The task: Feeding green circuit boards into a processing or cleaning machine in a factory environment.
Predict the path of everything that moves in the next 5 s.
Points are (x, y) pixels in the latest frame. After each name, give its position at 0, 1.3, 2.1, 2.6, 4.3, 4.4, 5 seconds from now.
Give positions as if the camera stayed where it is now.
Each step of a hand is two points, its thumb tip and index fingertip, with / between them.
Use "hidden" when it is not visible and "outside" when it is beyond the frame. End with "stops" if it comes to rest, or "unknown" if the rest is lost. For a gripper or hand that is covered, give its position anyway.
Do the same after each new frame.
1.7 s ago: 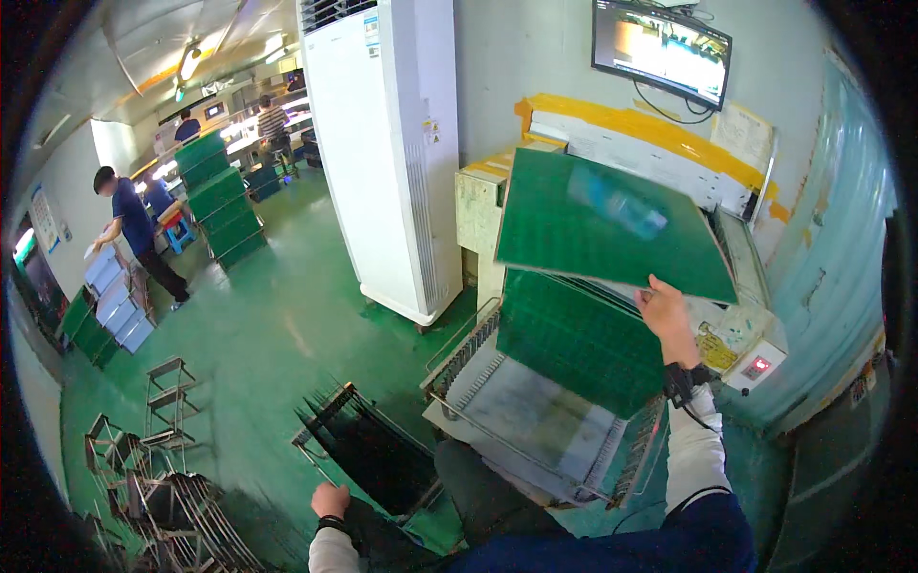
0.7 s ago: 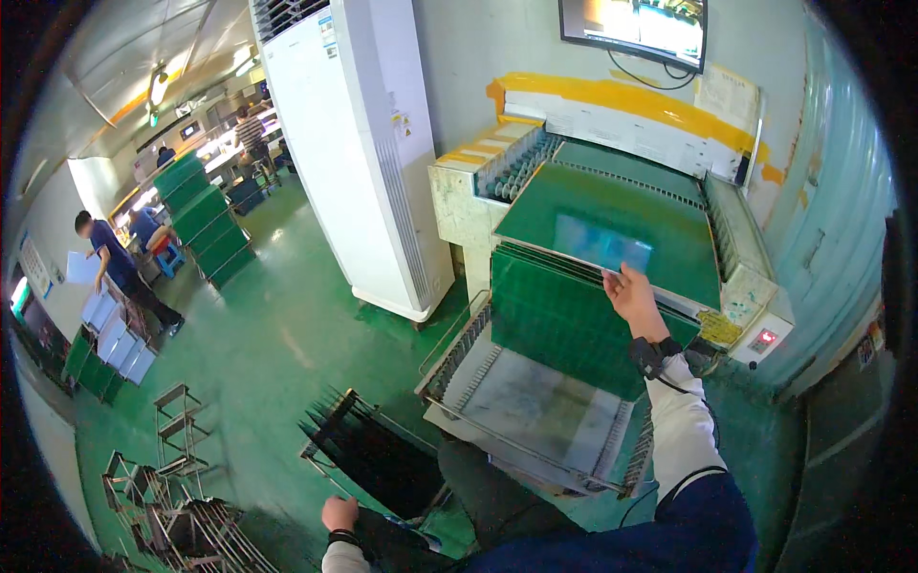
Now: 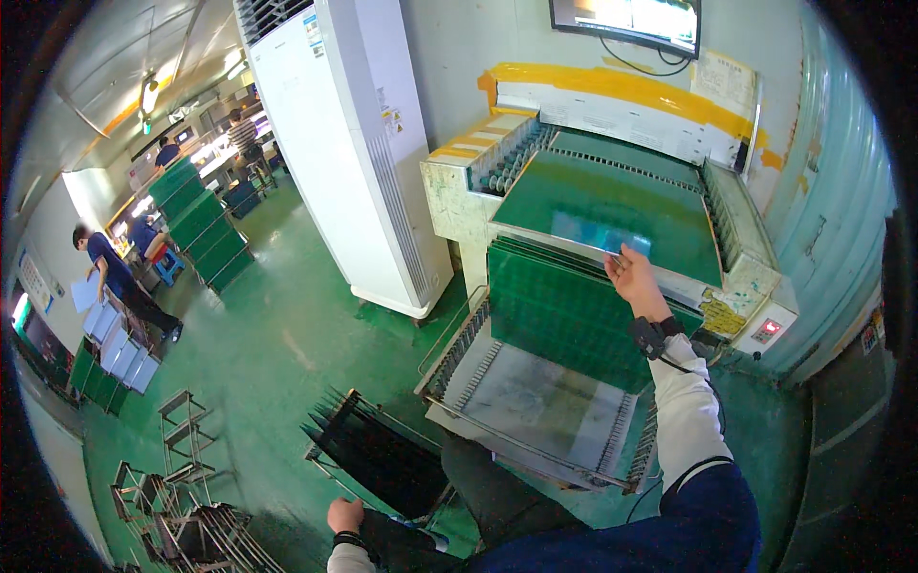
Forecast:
green circuit board: (608, 211) (625, 190) stops
right hand: (623, 244)/(621, 249) (616, 243)/(603, 253) (581, 293)/(586, 287) (584, 308)/(593, 298) stops

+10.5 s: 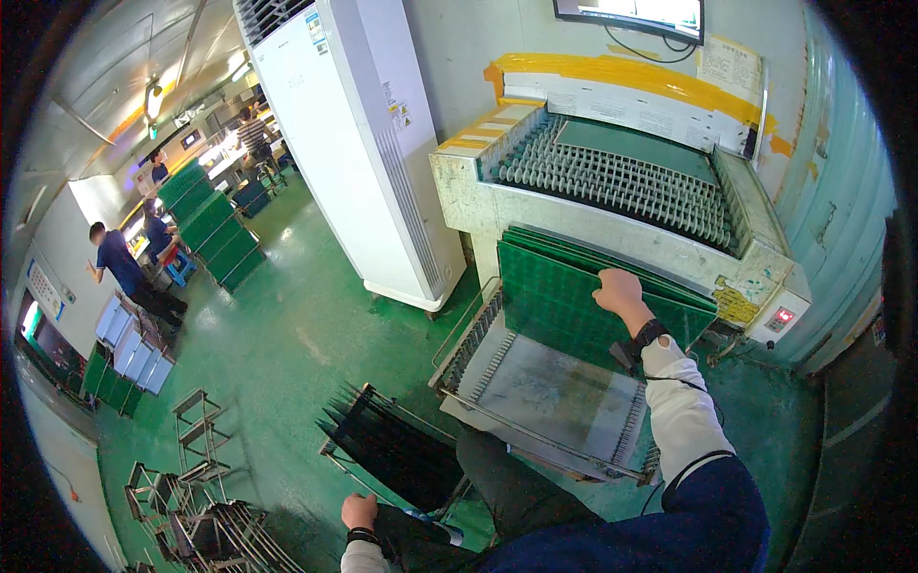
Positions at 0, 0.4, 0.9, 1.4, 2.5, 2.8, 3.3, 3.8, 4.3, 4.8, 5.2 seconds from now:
green circuit board: (592, 305) (593, 305) (592, 305) (592, 305) (603, 288) (603, 234) (605, 156) (631, 185) (626, 178) (624, 172) (626, 160)
right hand: (600, 294)/(604, 287) (600, 294)/(605, 287) (598, 295)/(605, 288) (599, 294)/(605, 289) (614, 261)/(620, 242) (660, 205)/(667, 193) (663, 198)/(659, 192) (650, 212)/(648, 218) (641, 212)/(631, 223) (644, 201)/(639, 206) (638, 220)/(646, 208)

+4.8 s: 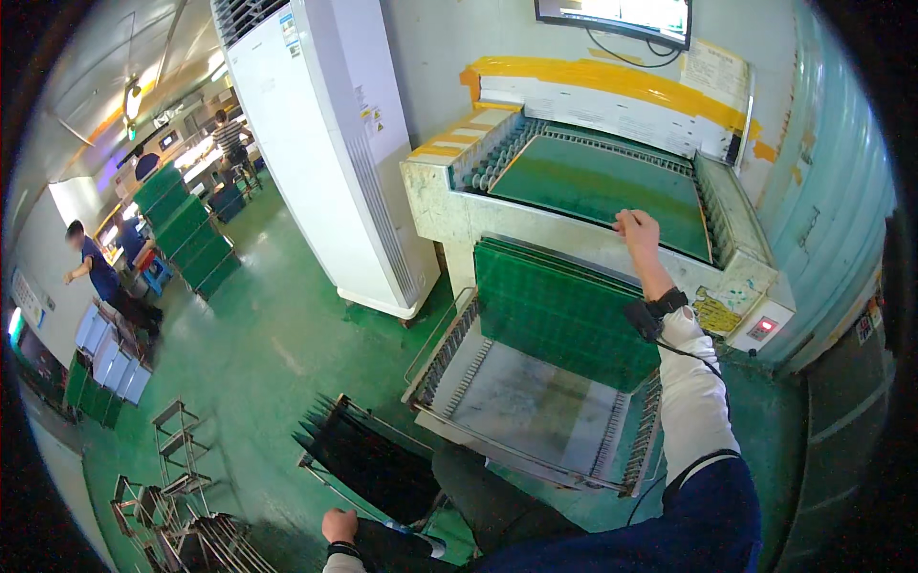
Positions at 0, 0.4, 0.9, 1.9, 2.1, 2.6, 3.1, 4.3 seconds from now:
right hand: (621, 211)/(617, 216) (615, 230)/(623, 217) (613, 223)/(622, 210) (573, 300)/(577, 284) (575, 304)/(586, 293) (582, 302)/(586, 293) (581, 299)/(586, 291) (575, 304)/(585, 293)

